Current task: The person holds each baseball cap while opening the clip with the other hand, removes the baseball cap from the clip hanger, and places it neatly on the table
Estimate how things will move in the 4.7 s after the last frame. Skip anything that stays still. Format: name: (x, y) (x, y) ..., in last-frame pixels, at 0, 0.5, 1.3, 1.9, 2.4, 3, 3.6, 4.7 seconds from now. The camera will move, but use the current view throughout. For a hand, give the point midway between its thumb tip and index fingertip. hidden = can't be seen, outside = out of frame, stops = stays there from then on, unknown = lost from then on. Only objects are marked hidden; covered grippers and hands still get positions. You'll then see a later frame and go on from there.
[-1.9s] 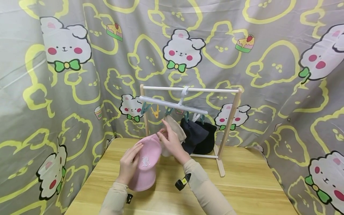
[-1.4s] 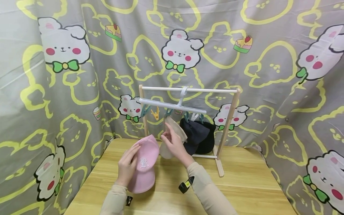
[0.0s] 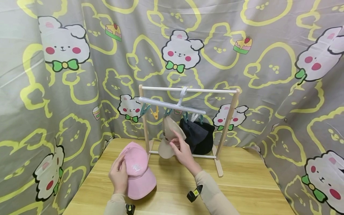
pink baseball cap: (137, 170) (134, 171) (130, 173) (128, 175) (127, 176) stops
left hand: (123, 159) (118, 162) (111, 168) (109, 172) (109, 174) (110, 177) (110, 180) (110, 184)
right hand: (172, 138) (179, 141) (186, 147) (188, 146) (189, 142) (186, 137) (183, 131) (178, 129)

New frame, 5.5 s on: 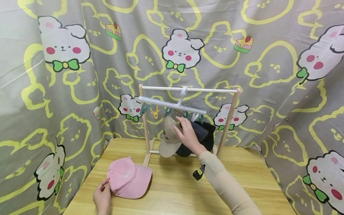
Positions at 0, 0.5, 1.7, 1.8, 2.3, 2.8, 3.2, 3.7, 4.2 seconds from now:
left hand: (107, 183) (106, 181) (113, 168) (114, 166) (121, 160) (131, 155) (138, 154) (143, 153) (147, 152)
right hand: (175, 122) (171, 121) (171, 118) (171, 118) (171, 117) (169, 116) (168, 115) stops

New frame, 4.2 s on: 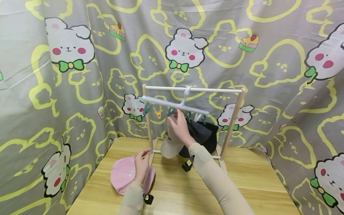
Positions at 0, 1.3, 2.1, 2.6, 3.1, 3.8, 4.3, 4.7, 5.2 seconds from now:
left hand: (150, 151) (156, 138) (161, 127) (161, 121) (162, 120) (162, 121) (165, 120) (165, 122) (164, 124)

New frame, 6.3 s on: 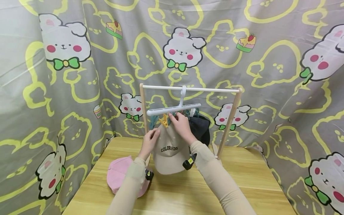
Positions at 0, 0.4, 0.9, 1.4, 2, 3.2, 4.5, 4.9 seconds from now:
left hand: (159, 131) (159, 134) (157, 135) (158, 138) (160, 140) (159, 140) stops

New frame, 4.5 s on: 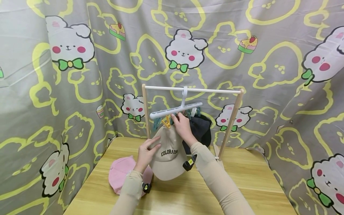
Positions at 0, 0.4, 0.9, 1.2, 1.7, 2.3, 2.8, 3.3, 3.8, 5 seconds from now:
beige Colorado baseball cap: (168, 152) (168, 152) (168, 152) (168, 153) (168, 153) (169, 155) (168, 155) (167, 156) (166, 158) (162, 164)
left hand: (160, 142) (160, 142) (160, 144) (160, 144) (160, 145) (161, 147) (160, 148) (160, 149) (158, 151) (152, 158)

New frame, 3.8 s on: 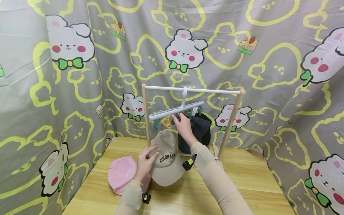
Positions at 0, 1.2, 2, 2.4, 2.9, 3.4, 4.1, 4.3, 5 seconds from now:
beige Colorado baseball cap: (166, 158) (162, 163) (159, 167) (159, 169) (157, 171) (157, 173) stops
left hand: (158, 150) (152, 157) (149, 163) (147, 165) (146, 167) (146, 169) (146, 170) stops

